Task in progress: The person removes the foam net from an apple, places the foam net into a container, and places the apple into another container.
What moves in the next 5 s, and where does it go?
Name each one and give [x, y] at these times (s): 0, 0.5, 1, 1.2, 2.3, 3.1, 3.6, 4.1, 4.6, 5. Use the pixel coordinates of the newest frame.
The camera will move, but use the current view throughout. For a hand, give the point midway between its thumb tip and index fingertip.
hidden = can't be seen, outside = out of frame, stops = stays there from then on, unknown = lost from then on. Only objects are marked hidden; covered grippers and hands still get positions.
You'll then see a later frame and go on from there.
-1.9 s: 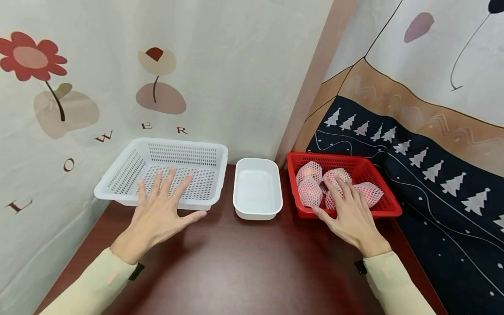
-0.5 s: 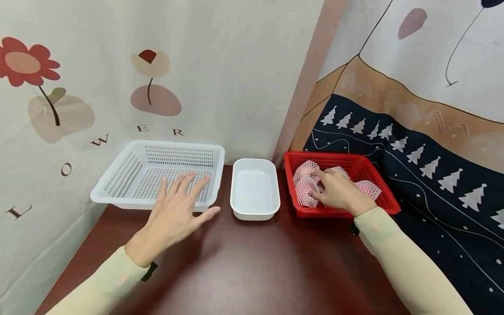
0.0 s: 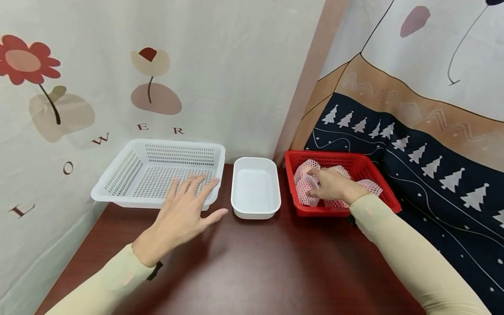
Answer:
red apple: [307, 192] [307, 192] [307, 192] [307, 192] [306, 192] [307, 186] [306, 181] [308, 180] [307, 182] [301, 190]
white foam net: [307, 192] [307, 192] [307, 192] [307, 192] [305, 193] [306, 185] [305, 181] [306, 180] [305, 183] [300, 191]
left hand: [214, 195] [222, 199] [231, 203] [235, 204] [249, 206] [256, 204] stops
right hand: [300, 184] [300, 196] [298, 196] [298, 194] [297, 193] [301, 185] [300, 181] [301, 179] [299, 183] [291, 191]

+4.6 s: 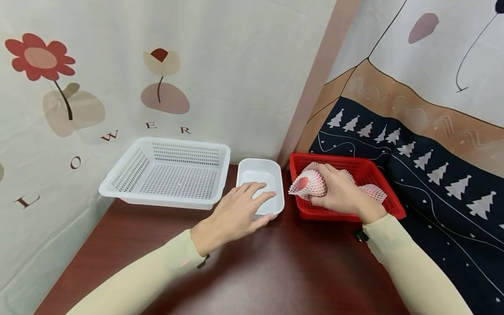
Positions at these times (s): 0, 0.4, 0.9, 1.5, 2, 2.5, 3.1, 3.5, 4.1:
red apple: [312, 184] [305, 191] [296, 199] [285, 204] [276, 207] [269, 210] [263, 216] [259, 215] [249, 208]
white foam net: [310, 184] [305, 191] [296, 199] [286, 205] [276, 208] [272, 210] [269, 217] [267, 213] [262, 205]
left hand: [267, 205] [264, 206] [261, 206] [260, 209] [257, 210] [253, 216] [253, 223] [252, 220] [244, 214]
right hand: [304, 184] [296, 192] [287, 198] [272, 204] [262, 206] [259, 209] stops

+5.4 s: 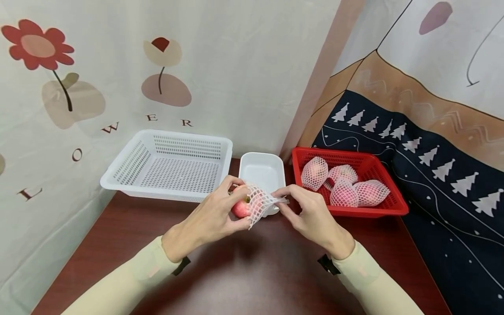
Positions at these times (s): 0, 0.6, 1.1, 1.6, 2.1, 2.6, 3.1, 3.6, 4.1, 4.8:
red apple: [247, 204] [244, 200] [241, 198] [239, 198] [237, 200] [233, 201] stops
white foam net: [261, 204] [260, 200] [261, 200] [263, 200] [265, 199] [264, 198] [263, 187] [265, 173] [261, 165] [260, 163]
left hand: [244, 209] [244, 202] [242, 198] [238, 201] [235, 203] [230, 203] [230, 203] [231, 205] stops
right hand: [269, 202] [269, 202] [269, 202] [273, 201] [275, 198] [276, 193] [276, 182] [275, 167] [270, 157] [266, 155]

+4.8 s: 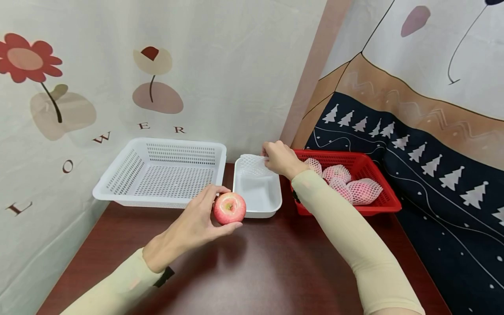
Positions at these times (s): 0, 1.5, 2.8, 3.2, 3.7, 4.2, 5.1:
red apple: [229, 208] [230, 210] [225, 201] [221, 191] [212, 179] [206, 169] [201, 149]
left hand: [228, 211] [228, 212] [222, 202] [218, 190] [211, 177] [204, 167] [197, 148]
right hand: [260, 159] [256, 170] [255, 172] [257, 179] [257, 188] [263, 195] [278, 196]

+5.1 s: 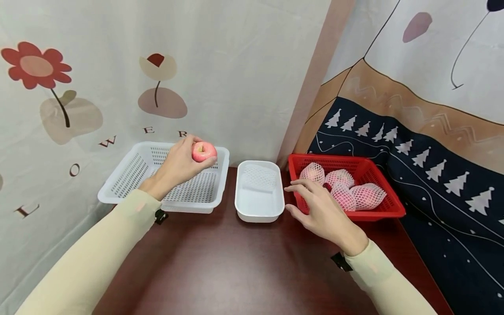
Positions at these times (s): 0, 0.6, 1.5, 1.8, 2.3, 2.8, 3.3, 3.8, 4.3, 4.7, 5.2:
red apple: [204, 153] [207, 151] [210, 164] [211, 166] [212, 168] stops
left hand: [200, 152] [201, 149] [202, 158] [203, 165] [205, 167] [206, 162] [207, 162] [212, 174] [211, 185] [211, 191] [210, 201]
right hand: [280, 200] [288, 199] [305, 194] [309, 195] [314, 197] [315, 196] [315, 196] [313, 198] [313, 195] [314, 192] [310, 188]

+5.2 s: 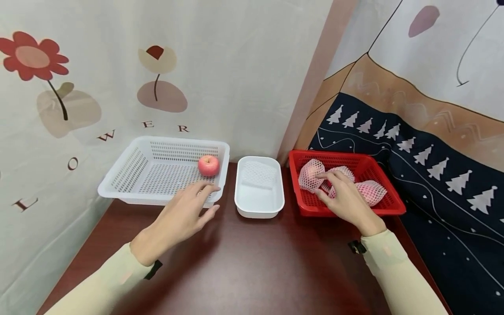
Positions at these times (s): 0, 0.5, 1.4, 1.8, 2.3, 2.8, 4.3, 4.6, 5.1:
left hand: [210, 197] [208, 206] [217, 206] [224, 209] [233, 212] [238, 214] [252, 215] [251, 212] [257, 208]
right hand: [310, 185] [309, 176] [304, 174] [303, 174] [303, 172] [304, 178] [309, 176] [308, 175] [303, 178]

